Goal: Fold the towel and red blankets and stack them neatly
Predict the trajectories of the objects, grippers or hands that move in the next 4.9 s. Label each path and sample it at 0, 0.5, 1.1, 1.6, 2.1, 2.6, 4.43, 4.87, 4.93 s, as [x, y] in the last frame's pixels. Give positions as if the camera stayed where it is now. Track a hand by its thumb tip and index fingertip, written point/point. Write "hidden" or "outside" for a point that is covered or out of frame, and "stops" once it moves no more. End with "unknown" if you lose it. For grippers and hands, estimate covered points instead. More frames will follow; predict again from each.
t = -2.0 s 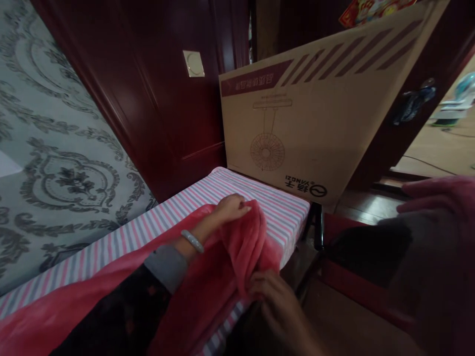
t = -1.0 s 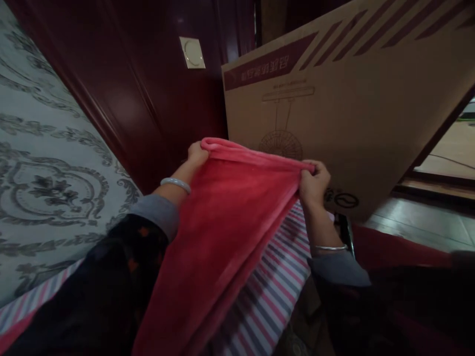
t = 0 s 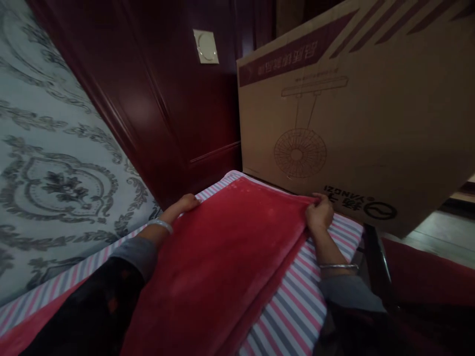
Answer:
red fleece blanket: [178, 302] [185, 295] [153, 286] [147, 291] [114, 330] outside outside outside outside
right hand: [312, 206]/[311, 195] [315, 204]/[313, 195] [313, 203]/[312, 201] [316, 208]/[313, 206] [314, 207]/[313, 204] [325, 211]/[323, 206] unknown

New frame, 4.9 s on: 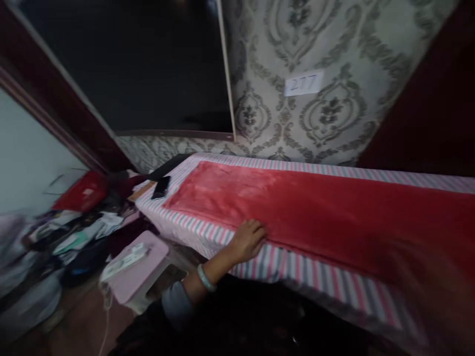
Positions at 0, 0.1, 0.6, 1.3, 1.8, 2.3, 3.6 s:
red fleece blanket: [319, 210] [308, 210] [293, 208] [304, 207] [295, 207] [296, 204] [297, 210]
left hand: [264, 239]/[268, 236] [250, 232]/[254, 228] [171, 205]/[168, 208] [168, 201]/[164, 205] [165, 200]/[161, 204] [164, 197]/[164, 201] [174, 195]/[172, 193]
right hand: [392, 255]/[382, 230] [355, 257]/[348, 234] [313, 257]/[304, 242] [311, 251]/[303, 243] [312, 254]/[307, 254] [322, 243]/[311, 234] [257, 250]/[252, 230]

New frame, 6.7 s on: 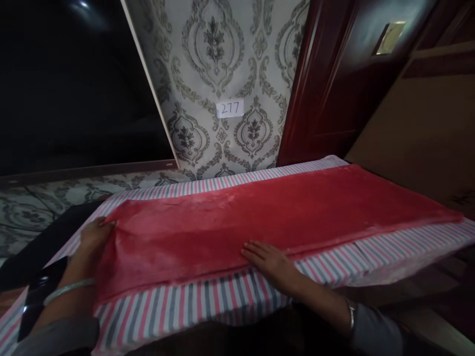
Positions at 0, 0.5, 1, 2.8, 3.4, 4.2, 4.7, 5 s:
red fleece blanket: [249, 220] [250, 221] hidden [259, 216] [266, 217] [261, 215] [268, 216] [265, 214]
left hand: [112, 219]/[104, 219] [124, 236]/[114, 247] unknown
right hand: [259, 260]/[240, 252] [259, 265]/[239, 257] [263, 268]/[242, 263] [245, 177]/[246, 180] [235, 218]/[230, 220] [236, 263]/[225, 265] [242, 259]/[224, 256] [248, 261]/[233, 260]

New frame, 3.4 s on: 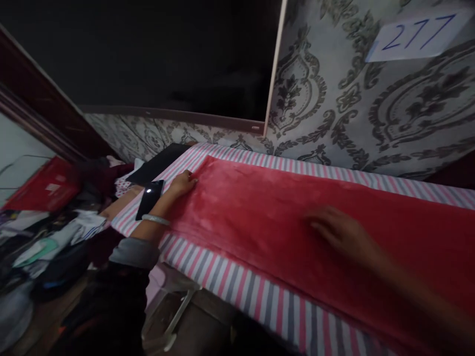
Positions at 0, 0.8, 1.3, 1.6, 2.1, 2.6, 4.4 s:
red fleece blanket: [356, 237] [362, 239] [373, 247] [375, 244] [355, 231] [361, 220] [461, 231]
left hand: [195, 180]/[191, 175] [171, 210]/[171, 210] [169, 203]/[168, 208] unknown
right hand: [316, 222]/[305, 219] [296, 275]/[279, 265] [305, 275]/[283, 256] [316, 288]/[295, 271] outside outside unknown

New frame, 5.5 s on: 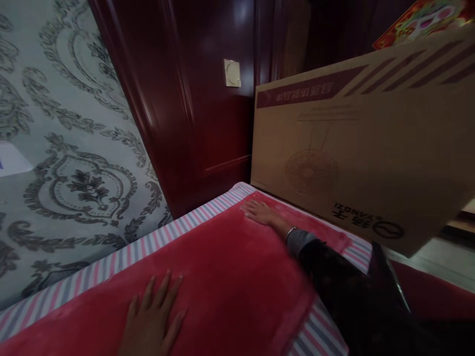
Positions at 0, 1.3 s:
left hand: [178, 310]/[178, 281] outside/[73, 329]

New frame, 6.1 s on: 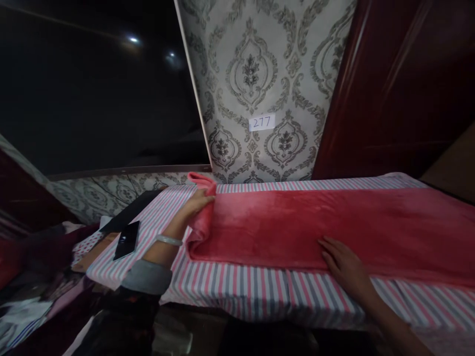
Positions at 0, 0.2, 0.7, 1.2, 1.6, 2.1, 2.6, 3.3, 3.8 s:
red fleece blanket: [304, 225] [314, 226] [313, 225] [309, 226] [316, 225] [322, 224] stops
left hand: [217, 197]/[215, 196] [244, 221]/[247, 214] [244, 253]/[245, 233] [238, 256]/[241, 245] [256, 252]/[263, 244] [267, 253]/[275, 245] [240, 240]/[242, 228] [238, 241]/[234, 229] [238, 244]/[235, 230]
right hand: [324, 252]/[316, 242] [323, 251]/[316, 241] [285, 225]/[281, 216] [245, 205]/[245, 194] [263, 202]/[259, 191] [269, 202]/[265, 192] [271, 223]/[273, 208] [276, 232]/[275, 218] [273, 225]/[270, 212]

